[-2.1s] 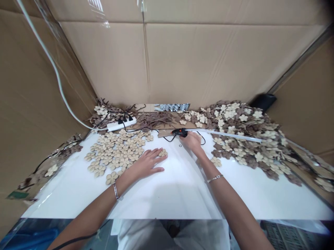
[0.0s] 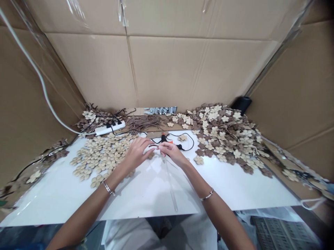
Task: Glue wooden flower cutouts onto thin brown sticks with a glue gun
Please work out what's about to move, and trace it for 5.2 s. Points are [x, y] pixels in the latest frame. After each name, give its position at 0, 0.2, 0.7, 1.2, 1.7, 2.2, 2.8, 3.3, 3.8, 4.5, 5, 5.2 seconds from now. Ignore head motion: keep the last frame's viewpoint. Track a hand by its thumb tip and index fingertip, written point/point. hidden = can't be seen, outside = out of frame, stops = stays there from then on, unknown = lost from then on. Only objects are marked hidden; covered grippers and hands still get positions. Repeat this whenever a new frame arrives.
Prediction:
thin brown sticks: [156, 144] [155, 145] [153, 148] [154, 155] [152, 156] [148, 149] [151, 155] stops
left hand: [154, 148]/[154, 145] [154, 146]/[154, 147] [153, 145]/[154, 146] [152, 145]/[151, 148] [150, 145]/[150, 149] [144, 141]/[145, 145] [147, 144]/[148, 149] [148, 145]/[148, 149] [149, 147]/[148, 152] [149, 147]/[147, 152] [147, 151]/[148, 152] [147, 152]/[148, 153]
right hand: [159, 147]/[158, 149] [158, 148]/[156, 149] [155, 148]/[155, 149] [153, 149]/[154, 152] [154, 148]/[150, 151] [152, 150]/[148, 154] [152, 150]/[148, 153] [152, 150]/[148, 154] [151, 150]/[150, 152] [148, 151]/[149, 156] [148, 154]/[151, 158] [148, 154]/[151, 158]

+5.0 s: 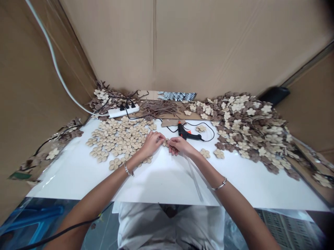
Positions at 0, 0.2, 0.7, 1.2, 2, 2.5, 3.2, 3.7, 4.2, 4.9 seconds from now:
right hand: [166, 143]/[169, 147] [166, 143]/[169, 147] [167, 144]/[170, 148] [168, 143]/[169, 149] [167, 143]/[170, 149] [173, 144]/[168, 142] [174, 146]/[168, 143] [174, 148]/[167, 144] [175, 144]/[167, 141] [170, 143]/[169, 137]

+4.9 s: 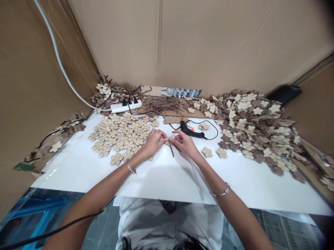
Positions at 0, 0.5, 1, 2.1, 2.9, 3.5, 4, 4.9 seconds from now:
beige wooden flower cutout: [170, 139] [169, 138] [168, 137] [169, 136] [170, 133] [135, 98] hidden hidden
left hand: [168, 139]/[167, 139] [171, 139]/[168, 137] [172, 139]/[169, 140] [171, 138]/[169, 139] [169, 135]/[169, 133] [141, 103]/[139, 105] [145, 116]/[144, 118] [158, 129]/[157, 129]
right hand: [172, 140]/[172, 134] [171, 137]/[172, 132] [177, 133]/[176, 136] [174, 137]/[172, 140] [174, 141]/[172, 144] [175, 140]/[172, 147] [196, 125]/[193, 132] [195, 133]/[192, 125]

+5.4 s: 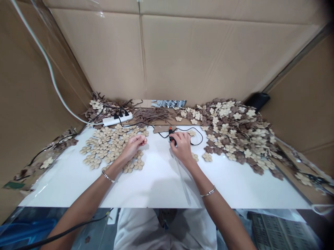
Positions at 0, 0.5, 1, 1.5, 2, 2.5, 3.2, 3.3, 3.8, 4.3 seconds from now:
black hot glue gun: [172, 136] [173, 136] [173, 136] [174, 138] [175, 134] [173, 141] [168, 145] stops
beige wooden flower cutout: hidden hidden hidden [137, 137] [152, 146] stops
left hand: [145, 137]/[145, 142] [140, 135]/[138, 135] [136, 132]/[135, 140] [138, 137]/[138, 137] [151, 149]/[154, 148] [153, 154]/[157, 149] stops
right hand: [174, 141]/[169, 137] [174, 140]/[170, 138] [174, 141]/[169, 140] [182, 143]/[179, 135] [181, 140]/[178, 134] [170, 145]/[171, 145] [170, 149]/[172, 150] stops

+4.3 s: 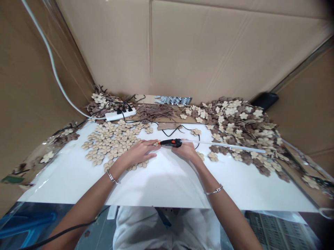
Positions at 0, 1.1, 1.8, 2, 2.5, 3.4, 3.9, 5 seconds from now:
black hot glue gun: [173, 143] [179, 134] stops
thin brown sticks: hidden hidden [165, 109] [170, 112] [173, 135] [172, 140] [170, 141] [164, 142]
left hand: [157, 155]/[161, 148] [156, 150]/[158, 147] [165, 110]/[165, 113] [170, 112]/[172, 112] [171, 133]/[172, 132] [172, 140]/[173, 139] [168, 137]/[168, 138] [164, 134]/[167, 136]
right hand: [174, 147]/[175, 148] [183, 140]/[182, 135] [186, 136]/[182, 131] [187, 131]/[183, 128] [176, 137]/[174, 137] [175, 139]/[172, 141] [173, 140]/[172, 141] [169, 143]/[169, 145]

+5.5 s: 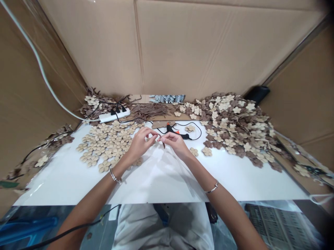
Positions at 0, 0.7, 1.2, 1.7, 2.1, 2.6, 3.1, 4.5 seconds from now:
thin brown sticks: [162, 142] [161, 142] [159, 143] [157, 142] [154, 139] [154, 139] [157, 143] [158, 145]
left hand: [157, 136]/[159, 136] [157, 133]/[159, 134] [158, 135]/[156, 138] [155, 132]/[152, 136] [153, 131]/[150, 133] [153, 131]/[150, 133] [156, 134]/[153, 136] [157, 135]/[154, 139]
right hand: [162, 139]/[162, 141] [161, 140]/[161, 141] [163, 137]/[162, 138] [159, 140]/[155, 144] [159, 140]/[154, 145] [159, 140]/[154, 145] [160, 139]/[158, 139] [159, 140]/[156, 144]

